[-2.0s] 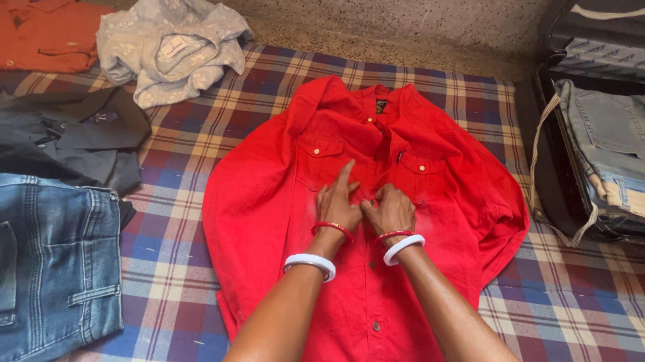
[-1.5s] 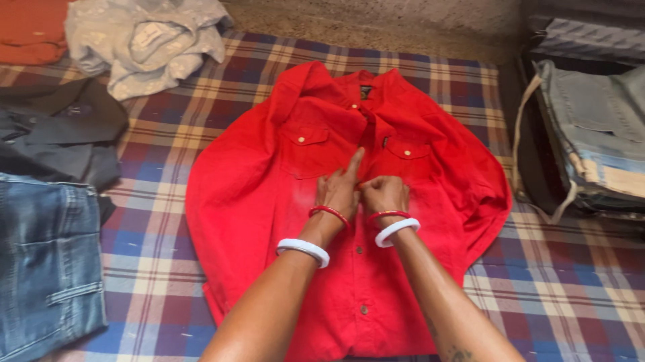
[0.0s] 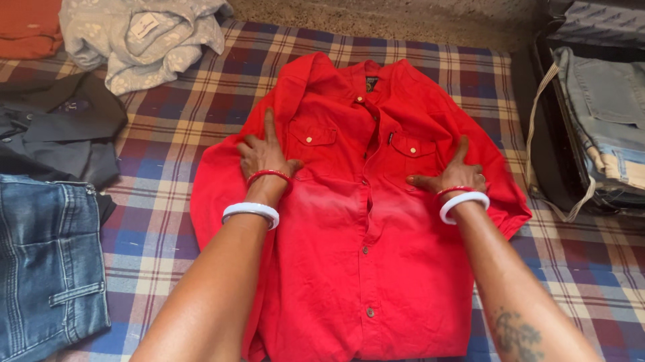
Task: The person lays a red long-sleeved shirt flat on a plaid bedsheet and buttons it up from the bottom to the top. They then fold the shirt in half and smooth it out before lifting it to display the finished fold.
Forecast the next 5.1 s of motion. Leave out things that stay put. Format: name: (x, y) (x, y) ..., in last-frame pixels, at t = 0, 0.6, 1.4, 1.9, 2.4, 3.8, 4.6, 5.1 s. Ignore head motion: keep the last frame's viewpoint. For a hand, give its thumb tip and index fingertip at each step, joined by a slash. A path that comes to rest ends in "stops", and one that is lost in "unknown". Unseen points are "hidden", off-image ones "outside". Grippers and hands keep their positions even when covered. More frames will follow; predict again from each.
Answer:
red long-sleeved shirt: (363, 206) (362, 202) (362, 186) (362, 175) (365, 177) (364, 179) (363, 163) (363, 168)
left hand: (300, 167)/(263, 108) (290, 125)/(272, 113) (346, 205)/(344, 166) (357, 202)/(355, 164) (356, 201)/(367, 181) (318, 186)/(292, 138) (309, 132)/(285, 88) (312, 160)/(285, 119)
right hand: (411, 182)/(471, 137) (447, 143)/(458, 137) (355, 206)/(374, 203) (372, 198)/(370, 202) (374, 204)/(368, 203) (411, 197)/(456, 161) (421, 131)/(457, 115) (424, 185)/(438, 176)

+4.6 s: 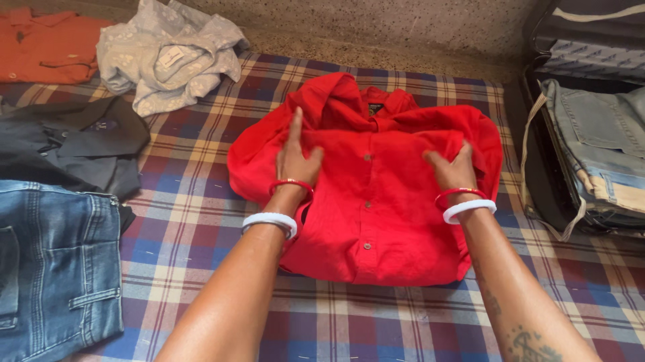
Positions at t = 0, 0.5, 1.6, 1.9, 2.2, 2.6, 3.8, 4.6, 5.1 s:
left hand: (316, 148)/(294, 106) (318, 175)/(293, 135) (299, 206)/(284, 171) (328, 194)/(330, 144) (349, 209)/(339, 164) (365, 215)/(357, 167) (364, 222)/(361, 196) (374, 209)/(376, 174) (311, 184)/(303, 143)
right hand: (425, 149)/(461, 133) (429, 202)/(443, 193) (430, 219)/(446, 207) (407, 194)/(423, 179) (361, 216)/(379, 210) (374, 209)/(377, 210) (379, 215)/(377, 222) (377, 215)/(376, 222) (422, 200)/(458, 181)

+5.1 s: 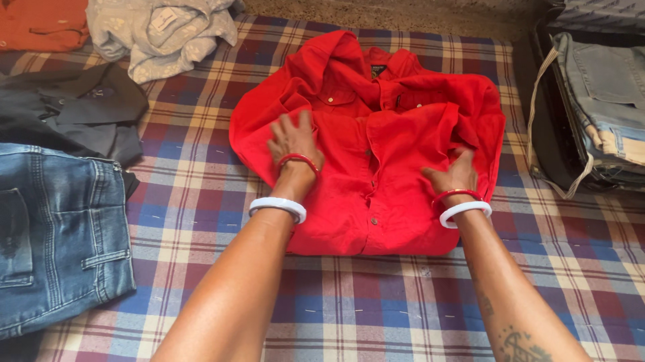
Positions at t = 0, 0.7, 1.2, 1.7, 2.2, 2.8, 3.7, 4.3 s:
red long-sleeved shirt: (370, 147) (369, 148) (373, 133) (373, 137) (369, 149) (373, 151) (371, 146) (376, 152)
left hand: (312, 155)/(303, 113) (295, 106)/(280, 78) (307, 134)/(289, 79) (311, 148)/(304, 95) (352, 136)/(337, 75) (357, 177)/(341, 136) (362, 178)/(372, 146) (362, 178)/(361, 155)
right hand: (423, 170)/(459, 151) (454, 118)/(458, 114) (426, 156)/(445, 142) (418, 170)/(432, 154) (395, 163)/(408, 137) (364, 183)/(378, 171) (380, 176)/(382, 179) (381, 182)/(383, 185)

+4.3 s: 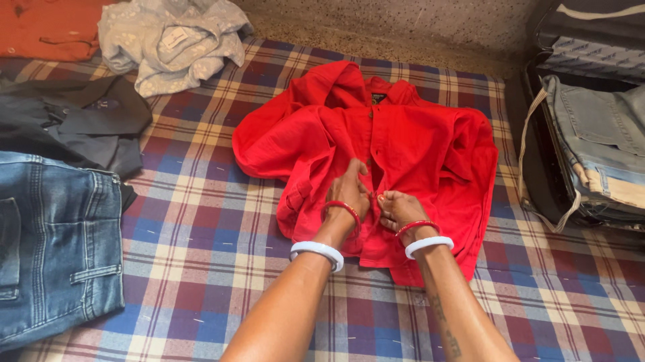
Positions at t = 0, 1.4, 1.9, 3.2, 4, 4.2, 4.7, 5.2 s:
red long-sleeved shirt: (375, 167) (372, 165) (377, 166) (374, 165) (374, 166) (371, 167) (369, 172) (368, 195)
left hand: (360, 193)/(361, 170) (374, 206)/(380, 191) (375, 187)/(362, 169) (377, 192)/(363, 176) (363, 191)/(359, 168) (332, 181)/(334, 152) (312, 189)/(315, 178) (342, 197)/(342, 187)
right hand: (379, 197)/(380, 200) (393, 190)/(391, 195) (389, 191)/(392, 191) (380, 196)/(381, 197) (387, 196)/(396, 197) (399, 196)/(434, 174) (408, 212)/(412, 188) (403, 205)/(421, 199)

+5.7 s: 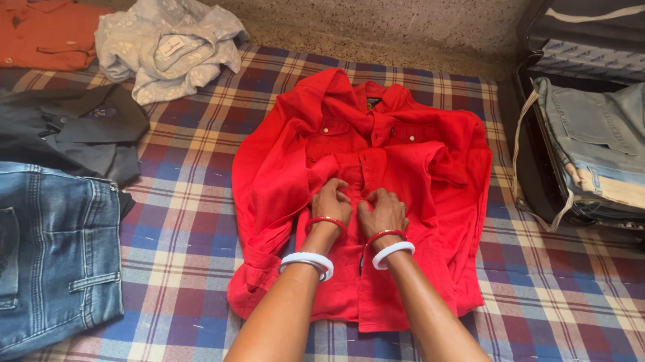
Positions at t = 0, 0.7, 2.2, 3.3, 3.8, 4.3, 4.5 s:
left hand: (342, 205)/(343, 186) (354, 205)/(355, 184) (370, 195)/(355, 179) (372, 195)/(357, 176) (363, 195)/(350, 174) (339, 189)/(345, 172) (315, 187)/(324, 166)
right hand: (359, 205)/(372, 199) (385, 203)/(384, 204) (378, 197)/(379, 198) (376, 199)/(378, 198) (376, 198)/(374, 201) (394, 197)/(408, 181) (400, 203)/(417, 181)

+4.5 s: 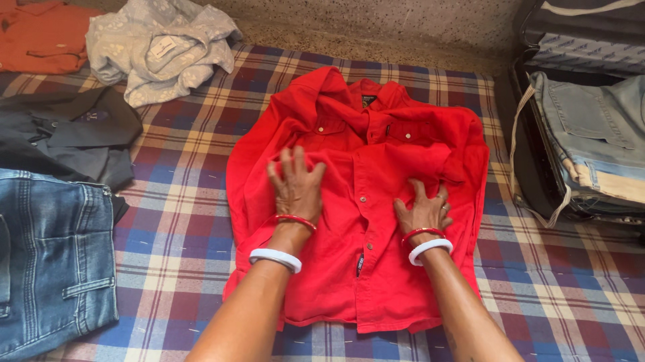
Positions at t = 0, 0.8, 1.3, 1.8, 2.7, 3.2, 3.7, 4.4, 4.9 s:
red long-sleeved shirt: (363, 197) (363, 215) stops
left hand: (312, 187)/(320, 165) (318, 218)/(314, 211) (349, 204)/(351, 196) (355, 206)/(352, 201) (360, 199)/(362, 200) (362, 203)/(364, 202) (360, 199)/(351, 191) (311, 191)/(295, 159) (288, 189)/(289, 152)
right hand: (398, 201)/(414, 179) (430, 236)/(438, 230) (357, 207)/(374, 197) (371, 201)/(372, 198) (375, 201)/(370, 200) (373, 203)/(369, 204) (374, 203)/(371, 205) (408, 203)/(441, 174) (421, 211)/(432, 175)

